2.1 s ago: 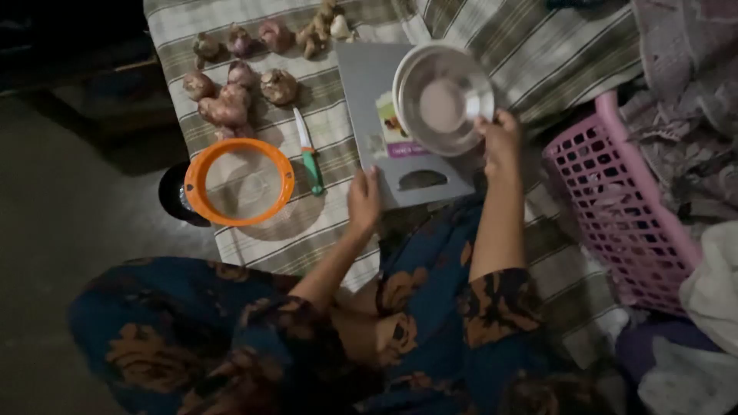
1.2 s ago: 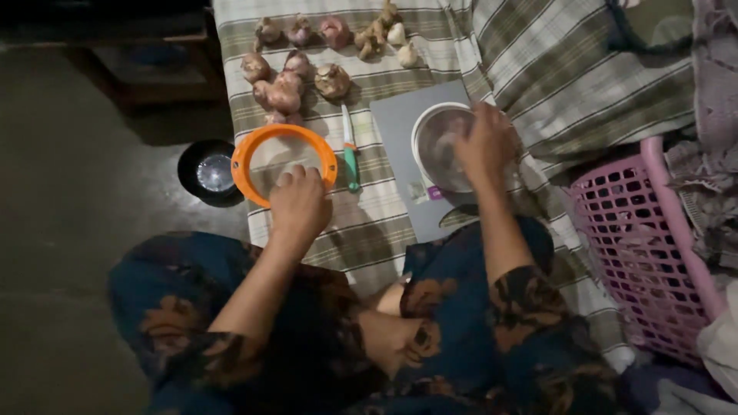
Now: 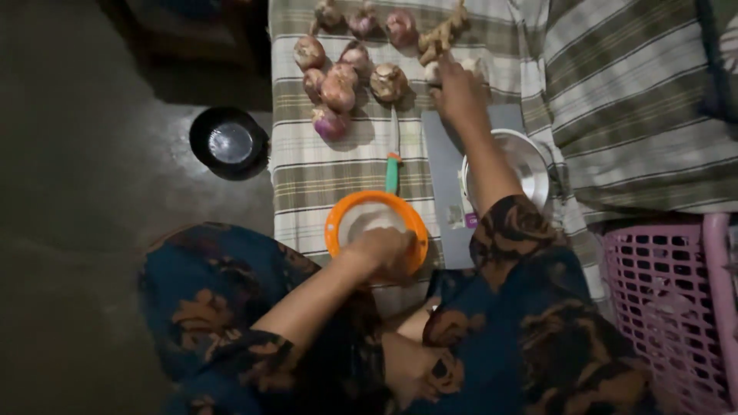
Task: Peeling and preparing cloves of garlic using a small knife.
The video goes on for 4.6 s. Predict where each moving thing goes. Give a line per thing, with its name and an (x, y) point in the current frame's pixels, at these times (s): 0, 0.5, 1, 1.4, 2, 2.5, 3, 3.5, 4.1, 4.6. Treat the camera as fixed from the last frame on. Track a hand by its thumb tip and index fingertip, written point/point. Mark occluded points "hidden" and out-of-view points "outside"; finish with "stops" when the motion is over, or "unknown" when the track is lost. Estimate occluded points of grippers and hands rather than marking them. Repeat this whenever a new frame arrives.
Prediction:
orange-rimmed sieve: (376, 235) (384, 244) (384, 244) (384, 244) (384, 244) (384, 244) (394, 244) (402, 221) stops
small green-handled knife: (393, 156) (393, 156) (400, 147) (435, 167) (463, 347) (506, 274) (426, 220) (460, 206) (422, 210) (422, 215)
white garlic bulb: (435, 73) (392, 173) (393, 218) (390, 270) (411, 403) (417, 324) (421, 256) (422, 232) (418, 211) (413, 207)
left hand: (408, 285)/(408, 247) (358, 132)/(382, 143) (374, 172)/(391, 182) (363, 195)/(394, 210) (370, 336)/(392, 322) (407, 313)/(406, 297) (391, 198)/(407, 209) (399, 199)/(421, 193) (395, 190)/(417, 194) (384, 185)/(419, 200)
right hand: (434, 95)/(443, 58) (423, 147)/(424, 129) (389, 171)/(414, 143) (427, 176)/(431, 172) (453, 371)/(438, 350) (477, 270)/(481, 268) (413, 239)/(440, 215) (449, 205)/(459, 200) (429, 221)/(431, 218) (417, 231)/(428, 216)

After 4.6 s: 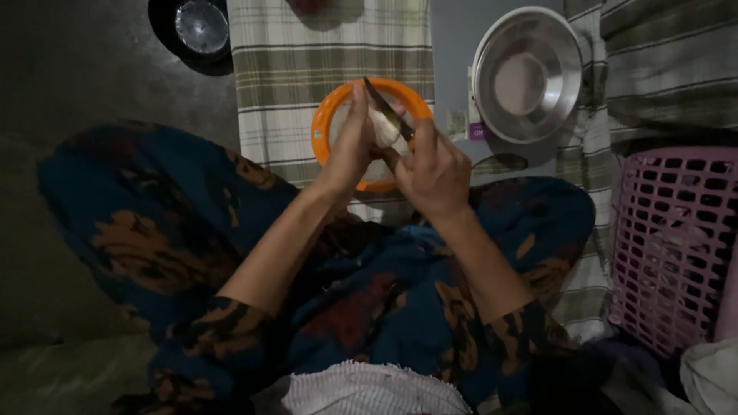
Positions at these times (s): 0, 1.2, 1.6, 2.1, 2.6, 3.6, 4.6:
small green-handled knife: (405, 129) (415, 127) (439, 124) (423, 129) (434, 127) (406, 149) (381, 132)
white garlic bulb: (384, 129) (374, 118) (371, 126) (374, 126) (373, 122) (383, 143) (376, 144)
left hand: (354, 88)/(402, 109) (394, 110)/(403, 115) (391, 118)/(387, 114) (415, 121)/(410, 122) (399, 114)/(398, 119) (377, 103)/(400, 89) (346, 91)/(396, 103)
right hand: (398, 150)/(413, 131) (417, 133)/(412, 138) (439, 121)/(436, 130) (424, 129)/(422, 140) (439, 121)/(424, 130) (375, 167)/(406, 145) (369, 159)/(394, 143)

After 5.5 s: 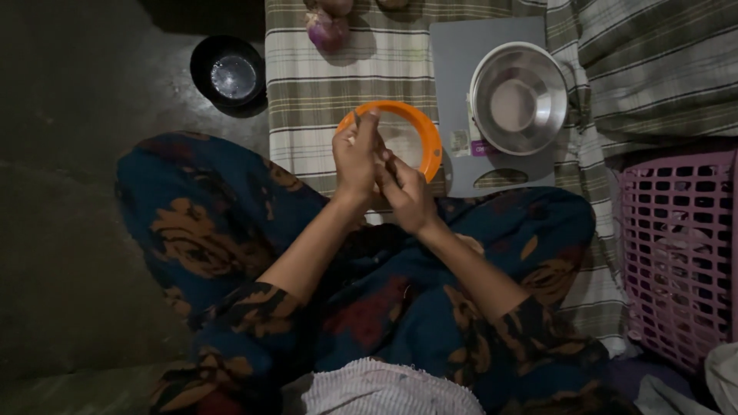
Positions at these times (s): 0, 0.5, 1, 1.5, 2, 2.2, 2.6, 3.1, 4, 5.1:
small green-handled knife: (376, 154) (382, 174) (390, 160) (451, 145) (436, 152) (439, 151) (443, 154) (450, 145) (453, 143) (447, 129)
white garlic bulb: (355, 138) (355, 138) (381, 150) (402, 131) (419, 155) (422, 152) (419, 157) (418, 142) (422, 146) (395, 133)
left hand: (372, 111)/(376, 145) (381, 115)/(375, 143) (376, 109)/(391, 123) (405, 141)/(394, 120) (417, 171)/(420, 142) (421, 174)/(415, 141) (405, 158)/(407, 143) (394, 132)/(403, 145) (403, 137)/(411, 142) (385, 123)/(389, 127)
right hand: (376, 168)/(374, 166) (389, 157)/(383, 189) (393, 161)/(382, 171) (424, 137)/(445, 151) (418, 162)/(426, 157) (418, 160)/(422, 159) (422, 160)/(422, 166) (429, 149)/(428, 137) (441, 141)/(434, 139) (442, 125)/(438, 138)

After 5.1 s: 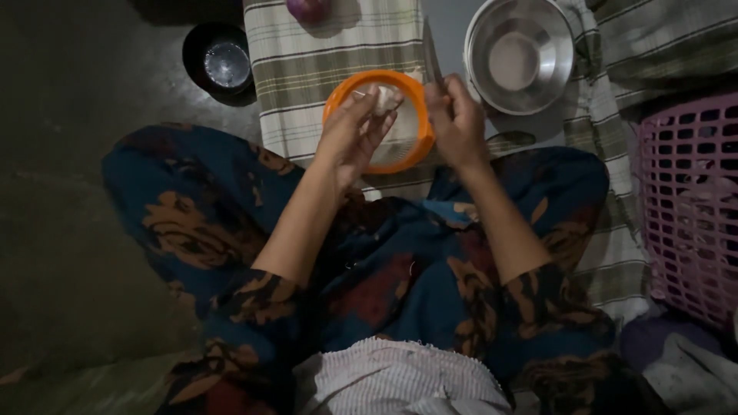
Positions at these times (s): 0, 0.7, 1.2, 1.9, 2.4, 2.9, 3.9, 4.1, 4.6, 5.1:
small green-handled knife: (442, 88) (416, 94) (436, 99) (435, 109) (433, 115) (430, 116) (419, 133) (435, 114) (428, 117) (440, 109)
white garlic bulb: (385, 99) (399, 103) (406, 109) (402, 104) (399, 113) (403, 118) (392, 130) stops
garlic clove: hidden hidden hidden hidden hidden hidden (374, 98) (386, 111) (395, 112) (409, 108)
left hand: (373, 89)/(379, 93) (395, 123)/(402, 85) (408, 120)/(408, 91) (401, 109)/(399, 93) (384, 99)/(394, 106) (388, 106)/(399, 118) (362, 85)/(373, 96) (375, 90)/(385, 101) (393, 109)/(401, 113) (387, 119)/(387, 92)
right hand: (435, 84)/(433, 98) (405, 110)/(404, 104) (414, 103)/(413, 108) (413, 111)/(412, 102) (411, 116)/(409, 105) (408, 117)/(408, 109) (401, 143)/(405, 132) (407, 118)/(412, 108) (404, 123)/(406, 120) (409, 114)/(410, 95)

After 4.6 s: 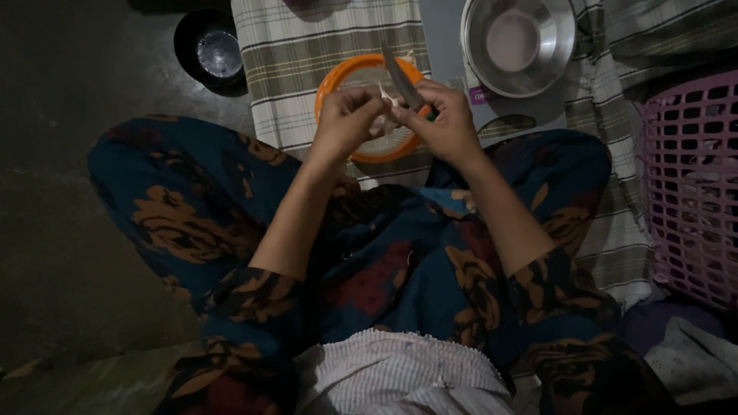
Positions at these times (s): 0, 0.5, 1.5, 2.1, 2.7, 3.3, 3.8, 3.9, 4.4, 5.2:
small green-handled knife: (420, 106) (432, 97) (388, 89) (398, 97) (392, 99) (392, 103) (397, 100) (396, 100) (386, 94) (394, 82)
left hand: (384, 98)/(392, 102) (378, 109)/(377, 81) (374, 95)/(372, 84) (380, 100)/(380, 83) (375, 97)/(373, 85) (379, 104)/(379, 92) (382, 102)/(381, 89) (381, 101)/(381, 88) (375, 93)/(379, 83) (372, 92)/(380, 96)
right hand: (395, 113)/(398, 109) (400, 103)/(400, 83) (397, 100)/(397, 103) (388, 108)/(403, 100) (385, 107)/(399, 94) (385, 113)/(399, 101) (389, 109)/(398, 110) (390, 109)/(397, 111) (383, 103)/(391, 111) (397, 85)/(386, 110)

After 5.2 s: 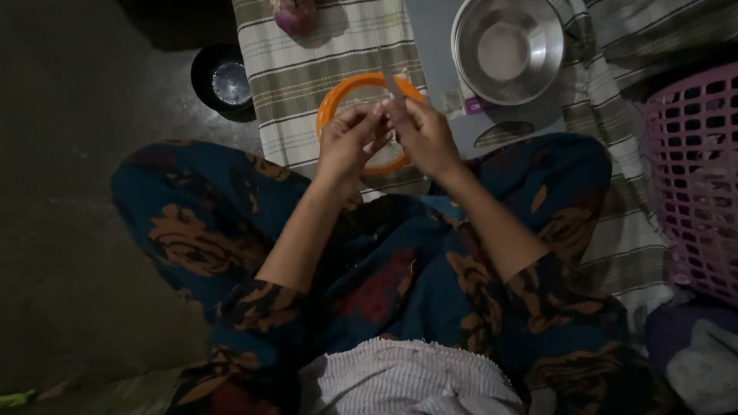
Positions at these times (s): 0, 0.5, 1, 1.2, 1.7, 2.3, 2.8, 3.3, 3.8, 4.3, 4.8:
small green-handled knife: (397, 97) (399, 101) (398, 103) (397, 102) (391, 102) (405, 102) (404, 94) (410, 93) (414, 117) (423, 106) (427, 101)
garlic clove: (384, 106) (387, 107) (387, 109) (384, 108) (382, 107) (396, 108) (390, 104) (392, 109) (378, 95) (388, 110) (401, 101)
left hand: (376, 108)/(384, 111) (376, 109)/(386, 113) (378, 111)/(389, 112) (378, 110)/(386, 114) (378, 108)/(385, 112) (391, 116)/(386, 86) (390, 108)/(389, 101) (383, 106)/(380, 101) (371, 106)/(373, 84) (383, 118)/(384, 99) (362, 113)/(369, 103)
right hand: (399, 100)/(391, 124) (390, 109)/(396, 129) (393, 109)/(390, 124) (391, 109)/(392, 125) (390, 108)/(403, 130) (406, 108)/(393, 128) (399, 103)/(410, 125) (399, 102)/(409, 121) (394, 118)/(410, 112) (393, 110)/(398, 106) (406, 97)/(407, 101)

